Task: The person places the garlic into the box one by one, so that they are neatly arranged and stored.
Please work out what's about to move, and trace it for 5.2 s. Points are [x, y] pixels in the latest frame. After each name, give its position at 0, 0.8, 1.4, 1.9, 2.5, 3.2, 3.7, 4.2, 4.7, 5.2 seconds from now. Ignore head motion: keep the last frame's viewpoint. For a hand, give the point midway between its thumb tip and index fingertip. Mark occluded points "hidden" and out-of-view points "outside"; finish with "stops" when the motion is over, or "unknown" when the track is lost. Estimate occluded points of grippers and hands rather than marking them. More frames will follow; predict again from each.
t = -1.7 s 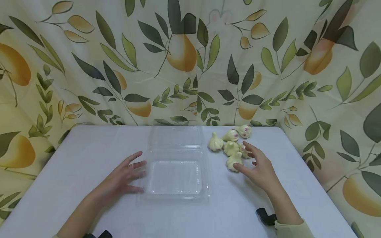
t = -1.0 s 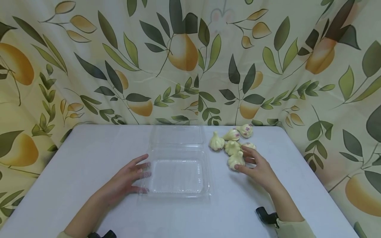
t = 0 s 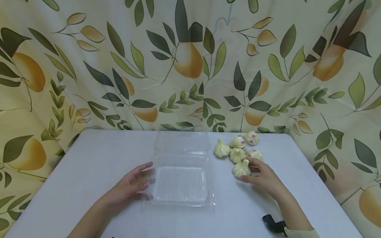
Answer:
white garlic bulb: [241, 170] [241, 172] [241, 173] [240, 175] [241, 173] [235, 168] [230, 164] [224, 162] [218, 162] [213, 163]
right hand: [248, 168] [247, 171] [247, 170] [247, 171] [246, 169] [241, 164] [236, 160] [230, 159] [225, 160] [219, 160]

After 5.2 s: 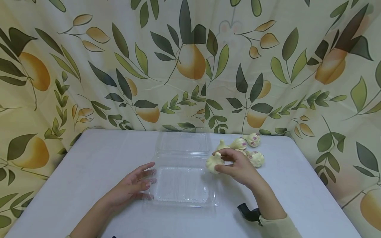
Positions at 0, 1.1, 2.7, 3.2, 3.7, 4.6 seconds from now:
white garlic bulb: [215, 164] [202, 169] [182, 178] [177, 180] [173, 182] [169, 186]
right hand: [220, 161] [207, 167] [186, 176] [182, 179] [177, 181] [173, 185]

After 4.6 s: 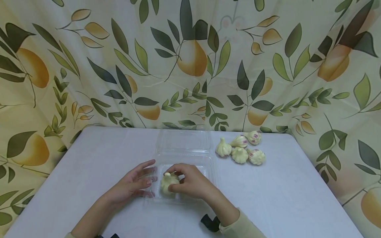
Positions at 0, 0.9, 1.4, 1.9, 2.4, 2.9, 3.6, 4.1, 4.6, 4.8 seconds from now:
white garlic bulb: [170, 184] [163, 189] stops
right hand: [173, 183] [168, 188] [167, 188] [167, 187] [174, 179] [195, 167] [224, 152] [239, 149] [251, 148] [255, 148]

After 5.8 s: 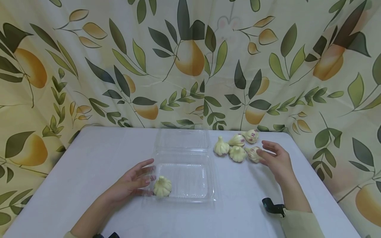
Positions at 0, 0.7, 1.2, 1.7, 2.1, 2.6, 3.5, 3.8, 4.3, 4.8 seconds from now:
white garlic bulb: [254, 155] [256, 152] [257, 154] [258, 154] [259, 155] [258, 155] [256, 146] [252, 146] [236, 150] [224, 152]
right hand: [266, 145] [261, 145] [263, 148] [262, 153] [262, 154] [261, 152] [260, 143] [257, 143] [241, 146] [228, 150]

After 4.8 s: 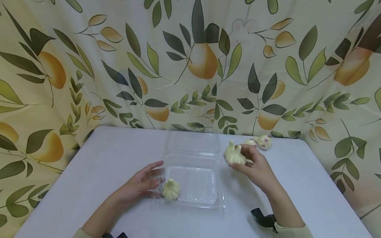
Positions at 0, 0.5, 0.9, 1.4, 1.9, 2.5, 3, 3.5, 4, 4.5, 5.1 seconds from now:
white garlic bulb: [236, 158] [226, 158] [217, 157] [206, 157] [202, 155] [184, 153] [178, 163] [174, 170] [171, 169] [172, 169] [175, 170]
right hand: [240, 155] [229, 155] [220, 155] [210, 155] [206, 153] [188, 152] [181, 164] [178, 171] [177, 170] [178, 168] [188, 157]

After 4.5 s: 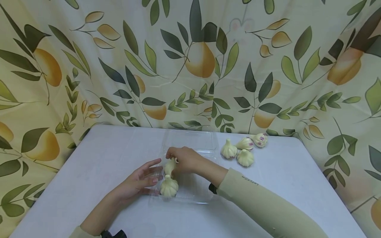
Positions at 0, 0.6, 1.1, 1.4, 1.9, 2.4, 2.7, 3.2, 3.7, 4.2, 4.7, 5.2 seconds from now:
right hand: [176, 166] [186, 155] [204, 149] [219, 150] [242, 144] [255, 145] [256, 147] [252, 150] [252, 152] [251, 153] stops

